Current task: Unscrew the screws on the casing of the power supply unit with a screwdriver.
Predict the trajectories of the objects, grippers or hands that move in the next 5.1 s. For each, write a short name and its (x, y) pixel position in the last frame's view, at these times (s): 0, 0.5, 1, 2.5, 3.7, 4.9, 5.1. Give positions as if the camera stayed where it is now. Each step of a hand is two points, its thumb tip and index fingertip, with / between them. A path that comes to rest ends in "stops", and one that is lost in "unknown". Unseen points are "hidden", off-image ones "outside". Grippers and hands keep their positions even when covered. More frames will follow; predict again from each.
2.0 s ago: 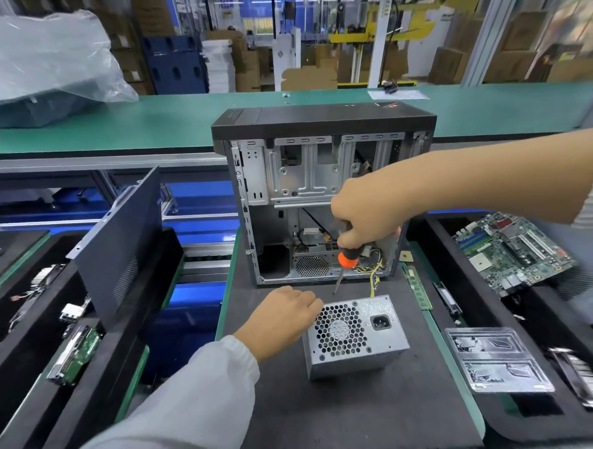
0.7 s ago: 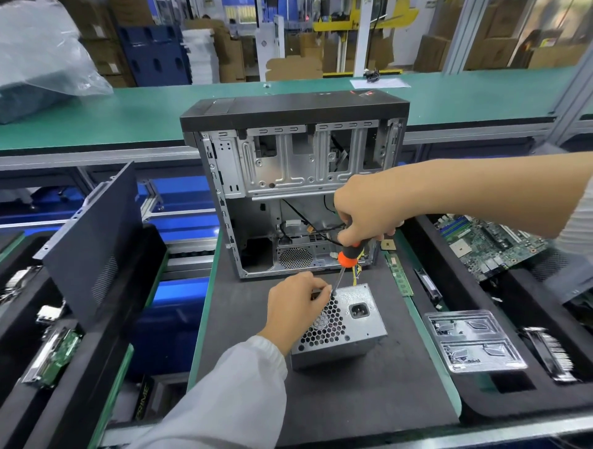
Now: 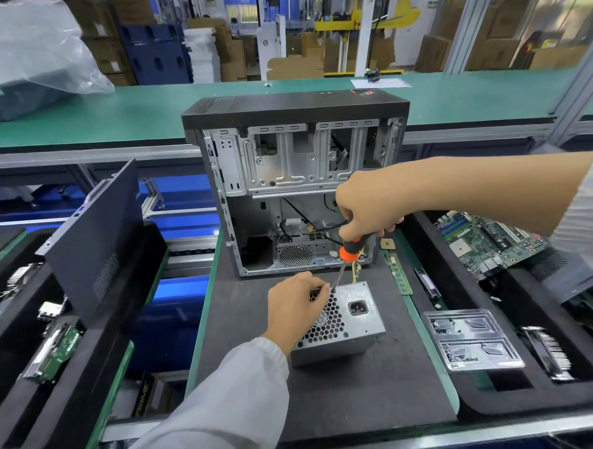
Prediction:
orange and black screwdriver: (349, 252) (343, 257) (331, 255) (345, 241) (339, 237) stops
left hand: (327, 279)/(329, 285) (326, 282)/(329, 290) (326, 283)/(331, 286) (337, 270)/(350, 273) (334, 266)/(347, 268) (337, 264)/(346, 275) (339, 264)/(347, 273)
right hand: (340, 230)/(371, 229) (333, 244)/(359, 234) (331, 221)/(324, 230) (316, 228)/(354, 196) (319, 212)/(338, 197) (332, 243)/(309, 217) (311, 215)/(338, 195)

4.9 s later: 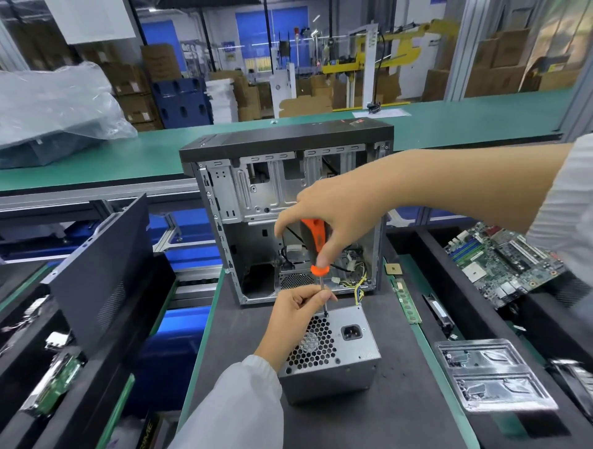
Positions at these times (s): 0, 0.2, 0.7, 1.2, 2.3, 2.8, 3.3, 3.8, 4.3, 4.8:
orange and black screwdriver: (319, 259) (320, 262) (324, 257) (336, 251) (346, 302) (346, 303) (346, 303) (348, 305) (346, 306) (345, 310)
left hand: (328, 288)/(338, 300) (330, 288)/(339, 297) (325, 309)/(326, 293) (324, 307)/(325, 308) (306, 314)/(321, 326) (306, 312)/(322, 326) (308, 313)/(322, 326) (306, 312)/(322, 326) (308, 313)/(324, 328) (308, 318)/(329, 327)
right hand: (311, 264)/(292, 239) (292, 237)/(320, 216) (322, 242)/(311, 234) (339, 241)/(323, 231) (336, 289)/(327, 277) (334, 290)/(327, 279) (338, 289)/(331, 279) (339, 290)/(332, 280) (335, 290)/(328, 280) (321, 299)/(339, 266)

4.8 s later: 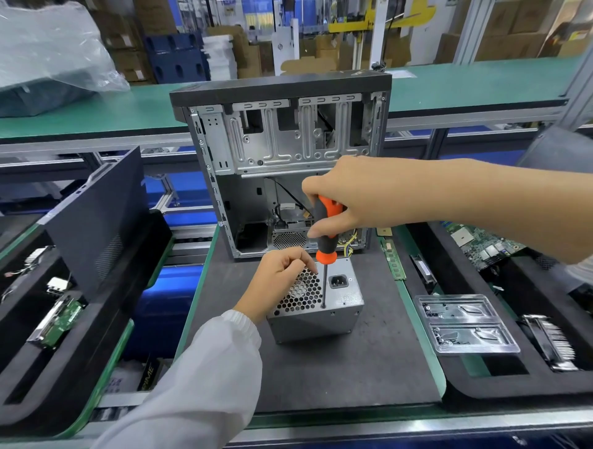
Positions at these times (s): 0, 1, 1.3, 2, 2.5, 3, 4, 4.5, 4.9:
orange and black screwdriver: (327, 245) (323, 256) (323, 258) (322, 265) (326, 262) (315, 263) (327, 254) (330, 255) (332, 250)
left hand: (296, 263)/(315, 271) (334, 290)/(338, 291) (332, 292)/(337, 298) (334, 293)/(339, 300) (333, 293)/(336, 299) (335, 292)/(335, 301) (333, 289)/(340, 294) (333, 288)/(340, 291) (336, 288)/(337, 295)
right hand: (304, 234)/(324, 205) (324, 268)/(293, 245) (290, 224)/(318, 209) (296, 229)/(342, 217) (288, 238)/(349, 214) (305, 253)/(297, 235) (324, 236)/(315, 231) (308, 230)/(331, 216) (308, 272)/(318, 218)

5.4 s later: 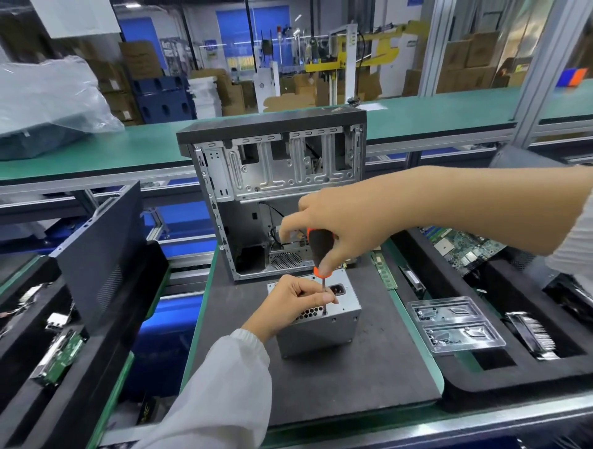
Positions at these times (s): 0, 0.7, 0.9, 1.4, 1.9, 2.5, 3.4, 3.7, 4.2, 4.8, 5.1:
orange and black screwdriver: (322, 260) (325, 263) (320, 259) (320, 262) (311, 256) (278, 262) (280, 266) (275, 279) (269, 278) (270, 279) (278, 273)
left hand: (334, 295)/(338, 300) (338, 294)/(337, 298) (338, 296)/(336, 300) (325, 314)/(323, 309) (320, 304)/(316, 301) (254, 309)/(249, 308) (285, 303)/(261, 314) (284, 304)/(265, 313) (283, 304)/(264, 314) (279, 307)/(287, 293) (288, 299)/(293, 298)
right hand: (315, 271)/(291, 242) (302, 244)/(317, 229) (309, 269)/(300, 230) (314, 247)/(300, 239) (291, 237)/(283, 225) (260, 242)/(268, 230) (262, 248)/(270, 236) (246, 268)/(264, 244) (245, 272)/(253, 252) (277, 263)/(250, 284) (245, 253)/(284, 233)

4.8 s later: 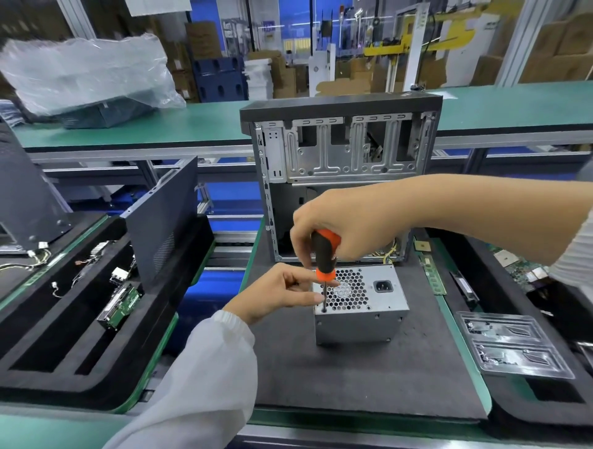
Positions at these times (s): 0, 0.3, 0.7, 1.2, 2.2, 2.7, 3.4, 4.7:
left hand: (325, 295)/(334, 281) (336, 288)/(340, 287) (332, 284)/(341, 286) (332, 279)/(343, 276) (333, 282)/(338, 278) (334, 277)/(342, 279) (336, 280)/(337, 282) (337, 287)/(336, 286)
right hand: (334, 250)/(305, 267) (302, 236)/(343, 220) (321, 270)/(310, 260) (325, 248)/(313, 238) (300, 251)/(337, 216) (330, 242)/(309, 249) (304, 248)/(306, 225) (303, 262)/(315, 221)

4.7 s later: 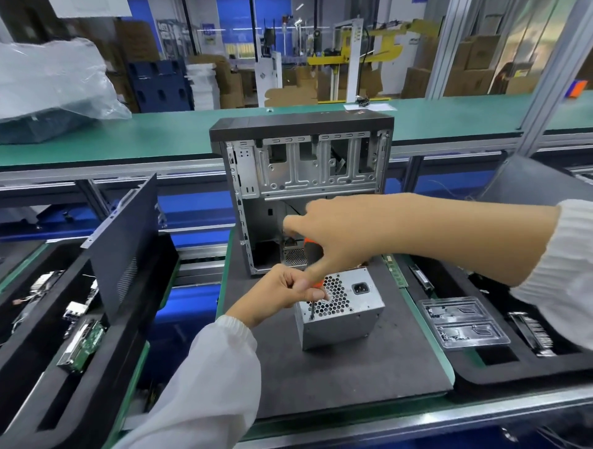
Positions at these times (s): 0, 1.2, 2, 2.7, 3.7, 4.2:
orange and black screwdriver: (315, 270) (325, 255) (370, 228) (388, 232) (377, 235) (367, 237)
small metal screw: (311, 318) (315, 302) hidden hidden hidden hidden
left hand: (325, 295)/(323, 294) (310, 296)/(306, 298) (319, 246)/(322, 260) (322, 234)/(330, 264) (335, 240)/(347, 267) (343, 271)/(362, 265)
right hand: (299, 278)/(304, 238) (317, 247)/(316, 239) (362, 205)/(372, 201) (383, 217)/(386, 217) (364, 222)/(374, 215) (352, 229)/(360, 218)

